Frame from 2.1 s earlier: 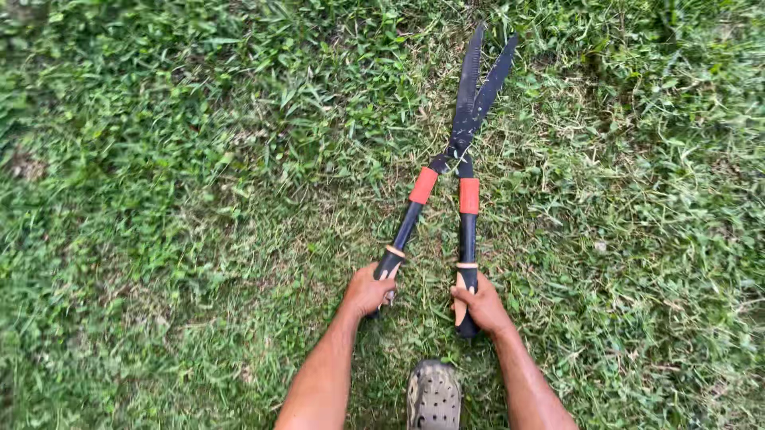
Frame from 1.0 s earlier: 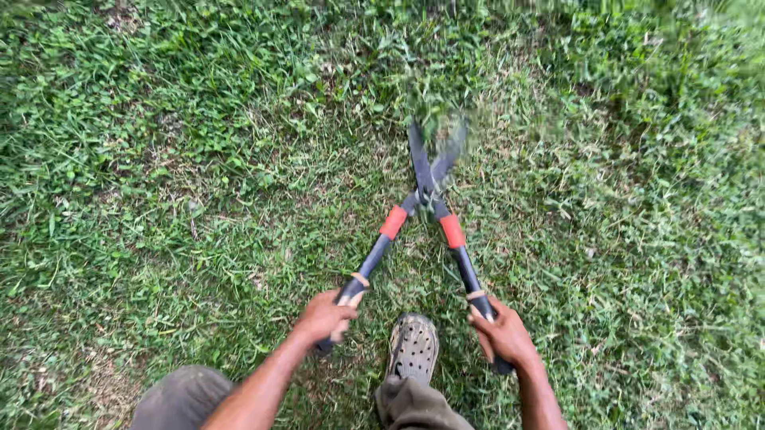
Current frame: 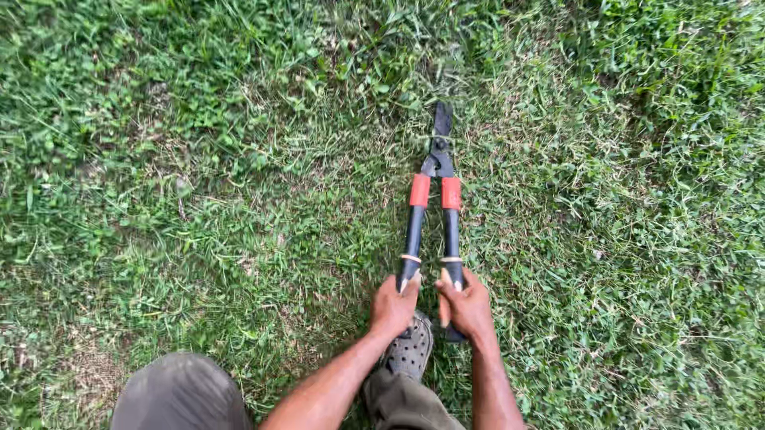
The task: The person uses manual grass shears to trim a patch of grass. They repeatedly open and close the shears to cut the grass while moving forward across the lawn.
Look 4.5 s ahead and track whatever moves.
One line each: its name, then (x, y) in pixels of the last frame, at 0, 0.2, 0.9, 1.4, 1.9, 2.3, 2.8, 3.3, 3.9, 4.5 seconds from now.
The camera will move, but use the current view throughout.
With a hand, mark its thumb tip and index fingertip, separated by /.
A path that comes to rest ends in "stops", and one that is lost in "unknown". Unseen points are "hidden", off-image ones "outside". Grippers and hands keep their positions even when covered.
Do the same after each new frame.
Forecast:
grass shears with red and black handles: (439, 150) (456, 172) (463, 125) (469, 136) (474, 115) (474, 110) (458, 110) (445, 167) (413, 154) (412, 137)
left hand: (411, 280)/(405, 291) (366, 289)/(352, 288) (430, 256)/(414, 263) (437, 266)/(428, 265) (436, 237)/(423, 240) (438, 239)/(428, 240) (432, 234)/(423, 235) (339, 286)/(329, 284) (388, 284)/(378, 289) (404, 276)/(393, 279)
right hand: (441, 283)/(447, 279) (485, 321)/(490, 304) (473, 264)/(477, 252) (479, 265)/(483, 253) (483, 242)/(490, 228) (480, 235)/(486, 220) (481, 236)/(487, 225) (493, 311)/(498, 287) (453, 278)/(458, 259) (443, 267)/(443, 257)

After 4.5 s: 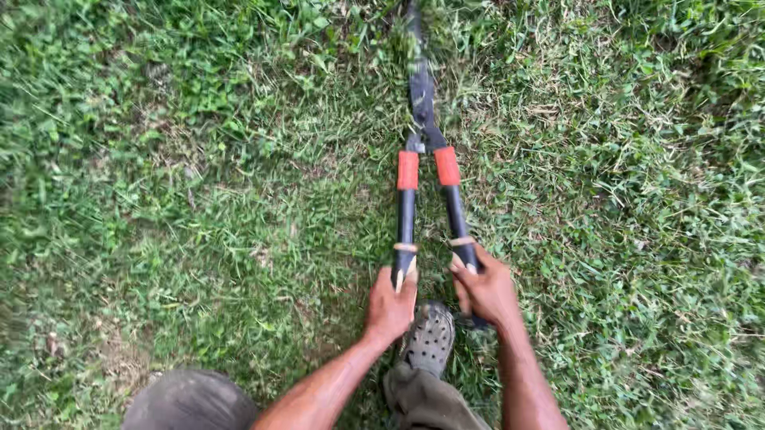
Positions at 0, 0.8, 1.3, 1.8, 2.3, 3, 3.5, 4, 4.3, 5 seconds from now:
grass shears with red and black handles: (422, 121) (445, 158) (445, 115) (456, 102) (466, 123) (476, 141) (388, 124) (392, 135) (388, 126) (388, 150)
left hand: (412, 275)/(400, 278) (367, 272)/(354, 272) (403, 257)/(390, 262) (438, 251)/(426, 253) (427, 256)/(415, 253) (390, 286)/(375, 271) (376, 282)/(359, 276) (376, 290)/(364, 287) (379, 277)/(369, 279) (358, 310)/(347, 303)
right hand: (455, 267)/(455, 254) (464, 296)/(471, 274) (466, 258)/(472, 245) (455, 249)/(462, 231) (468, 268)/(474, 248) (493, 298)/(505, 270) (446, 269)/(449, 245) (445, 274)/(448, 245) (428, 268)/(436, 244) (453, 299)/(463, 262)

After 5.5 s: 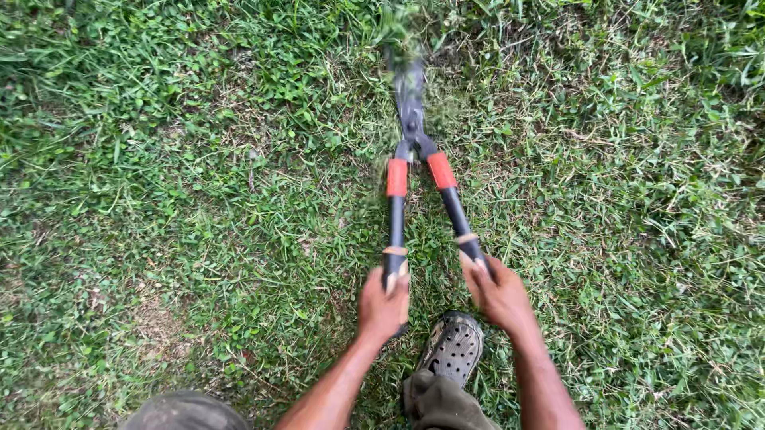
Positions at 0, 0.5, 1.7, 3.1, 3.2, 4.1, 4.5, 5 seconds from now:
grass shears with red and black handles: (411, 130) (406, 105) (447, 113) (453, 80) (454, 106) (481, 100) (490, 83) (501, 63)
left hand: (409, 280)/(401, 281) (404, 262)/(399, 259) (391, 256)/(389, 257) (430, 237)/(430, 236) (423, 262)/(423, 252) (420, 226)/(419, 205) (435, 222)/(432, 208) (462, 212)/(456, 195)
right hand: (473, 275)/(474, 270) (467, 245)/(477, 232) (488, 263)/(508, 238) (474, 236)/(491, 210) (491, 266)/(509, 238) (513, 242)/(519, 228) (517, 224)/(524, 232) (499, 218)/(512, 200)

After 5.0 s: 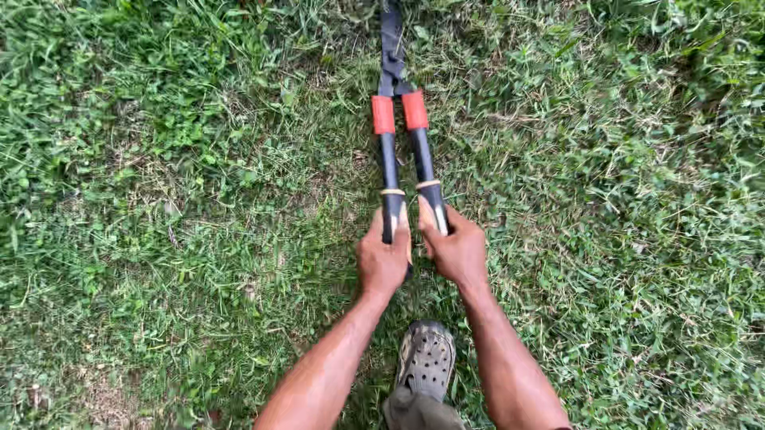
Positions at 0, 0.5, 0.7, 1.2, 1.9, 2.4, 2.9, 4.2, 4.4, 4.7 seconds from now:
grass shears with red and black handles: (393, 66) (389, 145) (364, 130) (351, 91) (435, 78) (447, 92) (485, 126) (510, 54) (501, 117) (512, 63)
left hand: (391, 228)/(383, 211) (343, 316)/(332, 299) (329, 284)/(316, 267) (382, 256)/(366, 251) (400, 242)/(393, 228) (410, 254)/(401, 226) (389, 288)/(383, 251) (478, 235)/(464, 197) (382, 264)/(379, 228) (474, 219)/(449, 185)
right hand: (431, 226)/(443, 203) (468, 297)/(470, 289) (467, 252)/(469, 246) (430, 239)/(438, 221) (481, 246)/(486, 228) (490, 244)/(495, 220) (515, 303)/(525, 277) (534, 231)/(552, 204) (545, 299)/(559, 271) (517, 236)/(535, 208)

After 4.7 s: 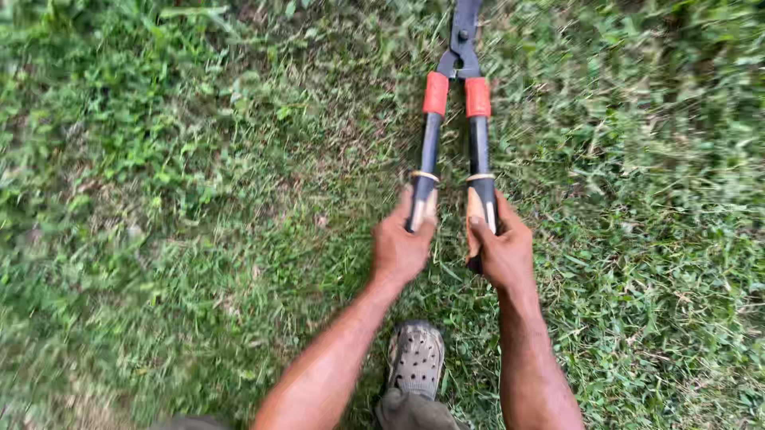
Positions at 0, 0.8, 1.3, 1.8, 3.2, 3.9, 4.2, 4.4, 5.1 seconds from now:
grass shears with red and black handles: (461, 42) (425, 125) (365, 140) (329, 86) (269, 183) (255, 172) (235, 151) (226, 143) (244, 138)
left hand: (432, 217)/(407, 181) (327, 297)/(322, 253) (295, 294)/(284, 280) (338, 253)/(322, 248) (293, 339)/(290, 337) (283, 326)/(280, 334) (290, 310)/(287, 315) (282, 300)/(279, 301) (280, 313)/(276, 314)
right hand: (485, 228)/(504, 196) (478, 312)/(504, 271) (453, 299)/(463, 246) (405, 245)/(421, 202) (388, 285)/(390, 249) (366, 279)/(370, 235) (351, 269)/(356, 230) (350, 262)/(356, 218) (370, 276)/(380, 228)

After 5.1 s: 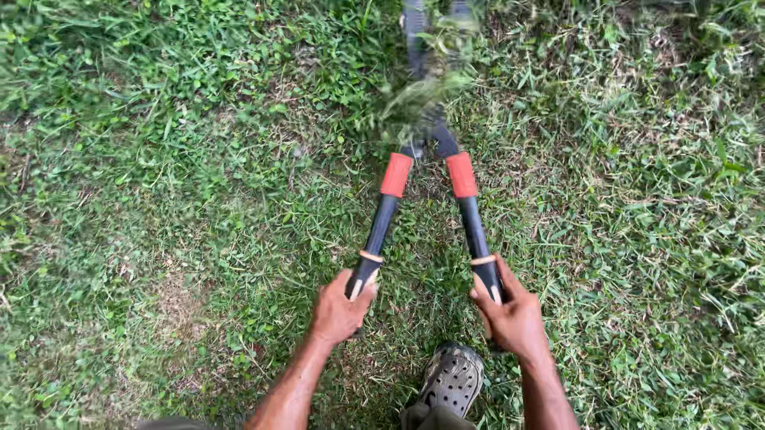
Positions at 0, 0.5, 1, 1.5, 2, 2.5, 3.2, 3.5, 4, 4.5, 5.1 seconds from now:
grass shears with red and black handles: (430, 123) (442, 168) (433, 128) (434, 139) (394, 180) (441, 193) (394, 230) (388, 222) (383, 197) (389, 183) (371, 174)
left hand: (377, 285)/(368, 283) (360, 293)/(352, 289) (401, 281)/(389, 283) (442, 309)/(423, 298) (381, 331)/(377, 316) (361, 374)/(347, 339) (353, 381)/(339, 368) (359, 361)/(356, 348) (374, 343)/(368, 336) (381, 338)/(375, 328) (370, 328)/(354, 315)
right hand: (476, 294)/(501, 256) (485, 317)/(507, 276) (462, 287)/(492, 254) (451, 304)/(475, 257) (412, 344)/(438, 300) (473, 386)/(483, 353) (444, 366)/(463, 357) (435, 351)/(447, 338) (430, 328)/(444, 330) (446, 319)/(461, 314) (445, 300)/(461, 292)

